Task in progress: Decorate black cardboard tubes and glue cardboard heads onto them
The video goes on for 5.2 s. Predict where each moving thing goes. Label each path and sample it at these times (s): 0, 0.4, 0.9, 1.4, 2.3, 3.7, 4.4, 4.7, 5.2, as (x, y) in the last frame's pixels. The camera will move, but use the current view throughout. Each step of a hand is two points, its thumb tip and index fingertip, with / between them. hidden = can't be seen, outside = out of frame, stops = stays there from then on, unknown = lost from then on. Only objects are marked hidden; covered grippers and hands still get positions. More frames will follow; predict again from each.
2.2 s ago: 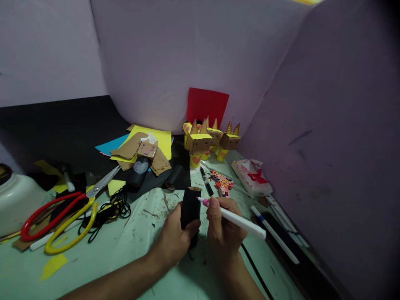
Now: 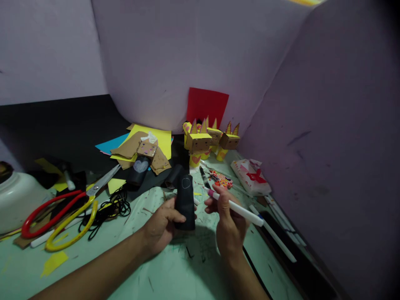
white marker with pink tip: (234, 206) (230, 210) (225, 210) (218, 210) (238, 204) (219, 208) (225, 205) (223, 207) (227, 207)
left hand: (187, 220)/(193, 201) (198, 220)/(197, 202) (200, 223)/(199, 198) (201, 221)/(199, 200) (196, 209)/(196, 198) (197, 229)/(199, 208) (195, 226)/(197, 202) (195, 225)/(197, 203) (193, 225)/(194, 205)
right hand: (221, 193)/(212, 189) (213, 196)/(206, 202) (209, 197)/(203, 203) (203, 199)/(197, 205) (224, 190)/(215, 195) (204, 199)/(198, 207) (209, 195)/(204, 210) (208, 196)/(202, 206) (212, 197)/(204, 207)

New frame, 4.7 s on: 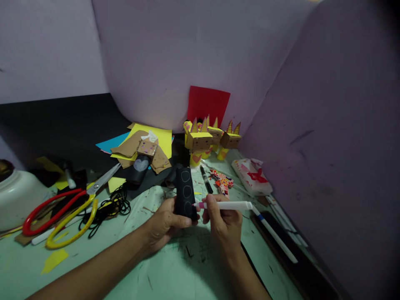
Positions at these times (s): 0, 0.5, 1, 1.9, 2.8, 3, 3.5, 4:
left hand: (195, 224)/(197, 202) (193, 224)/(194, 204) (192, 229)/(196, 204) (188, 229)/(193, 209) (193, 231)/(197, 209) stops
right hand: (209, 195)/(202, 205) (212, 196)/(204, 206) (202, 200)/(196, 208) (215, 195)/(209, 203) (204, 199)/(198, 203) stops

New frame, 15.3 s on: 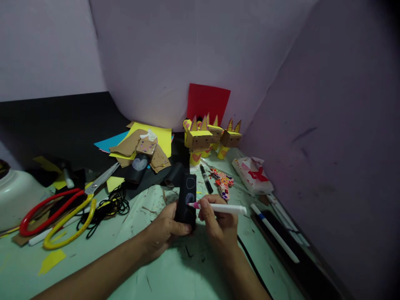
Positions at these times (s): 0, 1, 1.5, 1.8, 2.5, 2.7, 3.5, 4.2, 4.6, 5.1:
white marker with pink tip: (217, 208) (222, 206) (218, 207) (217, 207) (227, 206) (223, 205) (219, 206) (215, 208) (219, 207) (216, 207)
right hand: (203, 199)/(198, 205) (208, 196)/(202, 202) (204, 198)/(199, 204) (204, 199)/(198, 204) (210, 198)/(209, 200) (208, 200)/(205, 201) (205, 201)/(202, 201) (202, 203)/(198, 206) stops

